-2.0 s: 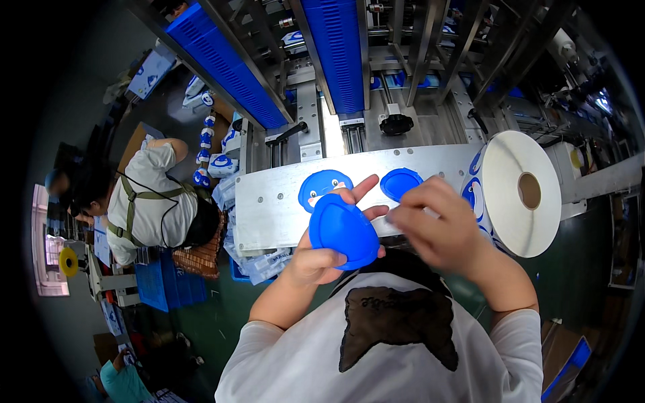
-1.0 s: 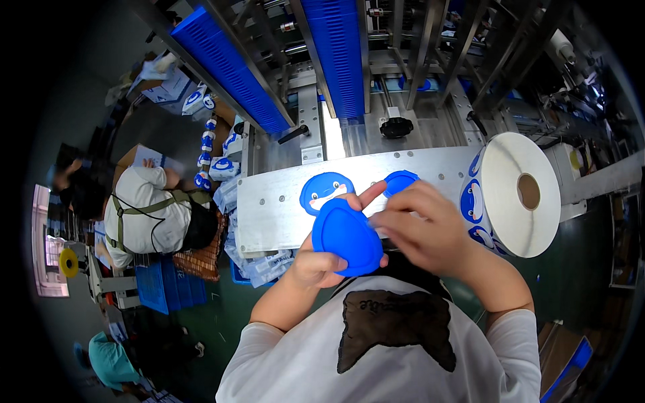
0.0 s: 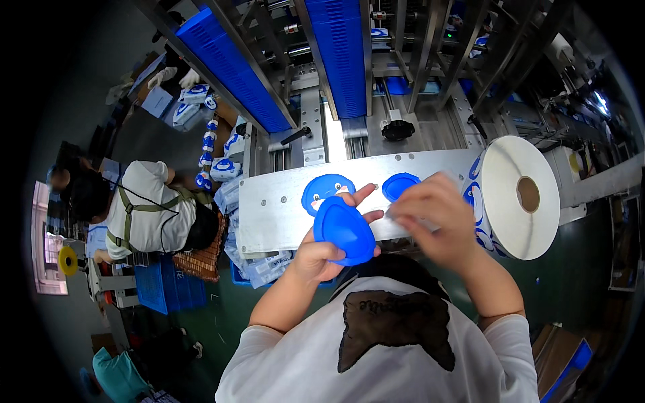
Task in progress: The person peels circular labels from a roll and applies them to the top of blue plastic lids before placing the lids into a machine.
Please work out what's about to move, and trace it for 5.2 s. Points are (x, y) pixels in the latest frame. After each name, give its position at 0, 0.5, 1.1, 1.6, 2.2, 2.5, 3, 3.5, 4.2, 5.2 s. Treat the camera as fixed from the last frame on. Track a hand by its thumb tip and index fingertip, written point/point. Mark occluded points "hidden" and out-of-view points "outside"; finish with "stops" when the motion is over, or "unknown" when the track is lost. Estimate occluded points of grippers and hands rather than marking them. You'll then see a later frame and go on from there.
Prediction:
blue plastic lid: (344, 232) (284, 231) (282, 212) stops
blue plastic lid: (401, 187) (401, 187) (388, 198) (386, 235) (388, 248) (384, 254) (384, 254) (383, 260) (382, 255) (380, 255)
small metal blade: (390, 216) hidden hidden (447, 180) (380, 218) (400, 215) (381, 219) (411, 207) (409, 205) (378, 222)
left hand: (340, 258)/(356, 196) (286, 231)/(277, 207) (339, 237)/(338, 208) (348, 194)/(409, 191) (345, 195)/(411, 221) (356, 195)/(415, 229) (359, 195)/(413, 232) (355, 198)/(411, 238) (351, 194)/(414, 229) (356, 193)/(407, 236)
right hand: (396, 224)/(393, 213) (427, 182)/(426, 174) (401, 190)/(399, 184) (439, 194)/(442, 183) (399, 222)/(393, 212) (418, 218)/(413, 204) (400, 231)/(394, 219) (418, 222)/(412, 213) (418, 217)/(412, 205) (399, 233)/(389, 222)

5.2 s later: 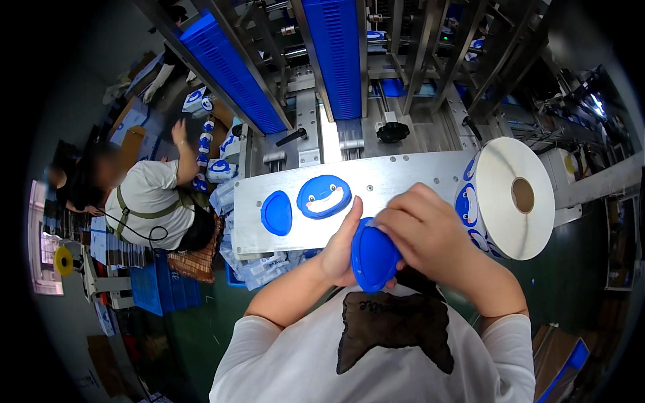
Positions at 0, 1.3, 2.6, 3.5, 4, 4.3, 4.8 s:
blue plastic lid: (374, 255) (374, 252) (364, 255) (363, 255) (364, 258) stops
small metal blade: (372, 223) hidden (389, 219) hidden hidden hidden hidden
left hand: (350, 194)/(401, 237) (309, 213)/(400, 222) (351, 266)/(397, 222) (351, 260)/(396, 225) (354, 261)/(399, 228) (353, 259)/(397, 224) (330, 221)/(401, 235)
right hand: (393, 234)/(383, 223) (383, 225)/(377, 215) (404, 230)/(397, 212) (393, 234)/(384, 218) (389, 239)/(378, 228) (391, 233)/(382, 222) (378, 237)/(373, 228)

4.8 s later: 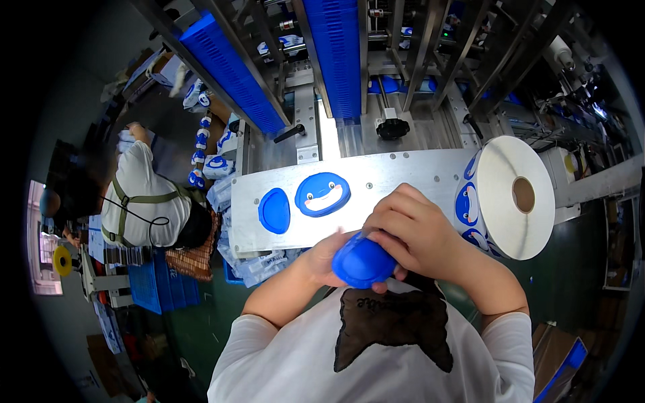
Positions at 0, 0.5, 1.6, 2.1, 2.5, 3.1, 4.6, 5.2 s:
blue plastic lid: (363, 261) (363, 242) (364, 256) (364, 257) (369, 257) (363, 252) (357, 256) (353, 256)
small metal blade: hidden (377, 218) hidden (398, 199) (378, 219) (378, 214) (385, 221) (399, 190)
left hand: (329, 220)/(401, 234) (302, 199)/(393, 197) (345, 208)/(406, 222) (347, 202)/(407, 226) (351, 200)/(411, 230) (299, 202)/(404, 230) (341, 207)/(388, 240) (338, 203)/(386, 240)
right hand: (378, 237)/(373, 228) (383, 226)/(382, 216) (387, 233)/(382, 223) (403, 210)/(400, 202) (397, 212)/(394, 203) (385, 222)/(386, 212) (399, 215)/(395, 208) (405, 204)/(403, 189)

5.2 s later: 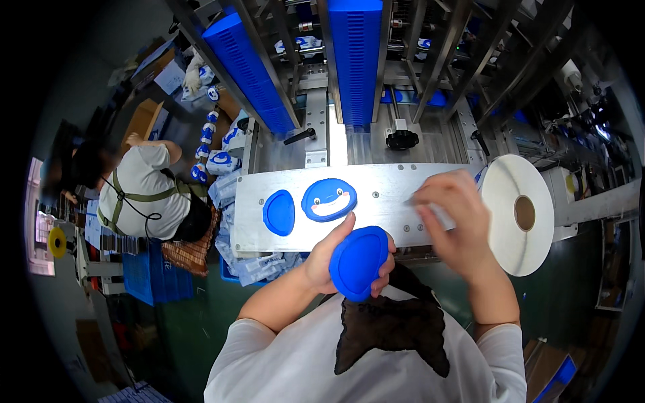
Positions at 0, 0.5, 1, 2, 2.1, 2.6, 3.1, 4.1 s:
blue plastic lid: (359, 263) (367, 260) (368, 265) (370, 274) (372, 271) (368, 270) (368, 267) (378, 245)
small metal blade: (410, 201) (425, 220) (409, 214) hidden hidden hidden hidden (404, 223)
left hand: (347, 209)/(393, 250) (356, 206)/(402, 246) (366, 214)/(401, 248) (378, 227)/(403, 257) (378, 225)/(403, 259) (372, 217)/(403, 249) (378, 221)/(404, 252) (362, 188)/(416, 231)
right hand: (415, 216)/(415, 201) (421, 235)/(419, 222) (413, 244)/(406, 223) (382, 248)/(376, 241) (390, 243)/(385, 234) (389, 239)/(385, 229) (388, 236)/(383, 227) (419, 231)/(417, 217)

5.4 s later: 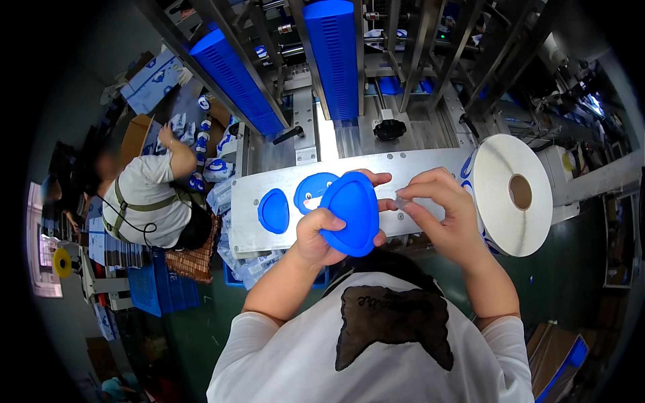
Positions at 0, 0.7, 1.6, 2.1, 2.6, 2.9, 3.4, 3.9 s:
blue plastic lid: (349, 214) (347, 217) (395, 214) (390, 234) (385, 249) (400, 234) (533, 222) (382, 243)
small metal blade: (399, 201) (408, 181) (612, 209) hidden hidden hidden hidden hidden
left hand: (336, 224)/(373, 175) (333, 226)/(374, 178) (386, 216)/(399, 183) (360, 232)/(372, 210) (381, 242)/(368, 227) (383, 231)/(385, 209) (530, 223)/(510, 182) (371, 237)/(355, 200)
right hand: (409, 208)/(402, 197) (411, 192)/(411, 179) (600, 213)/(609, 191) unknown

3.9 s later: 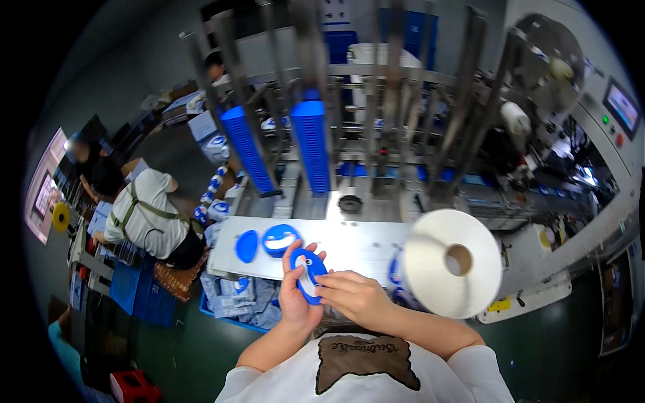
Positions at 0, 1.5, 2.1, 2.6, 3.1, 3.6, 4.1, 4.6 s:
blue plastic lid: (308, 275) (227, 268) (244, 261) (249, 269) (253, 277) (257, 286) (249, 266) hidden
blue plastic lid with whale label: (280, 239) (280, 239) (286, 230) (254, 257) (264, 278) (263, 287) (255, 267) (259, 271)
blue plastic lid with whale label: hidden hidden (259, 231) (259, 231) (259, 231) (259, 231) (263, 232) (230, 243)
left hand: (299, 267)/(298, 241) (221, 255)/(228, 245) (227, 246)/(243, 235) (236, 239)/(250, 234) (245, 257)/(258, 253) (250, 266)/(257, 261) (237, 248)/(245, 243) (239, 242)/(252, 234)
right hand: (328, 301)/(321, 289) (315, 326)/(310, 320) (282, 249)/(290, 225) (261, 277)/(256, 266) (272, 290)/(264, 280) (305, 269)/(303, 263) (290, 250)/(289, 235) (260, 270)/(261, 254)

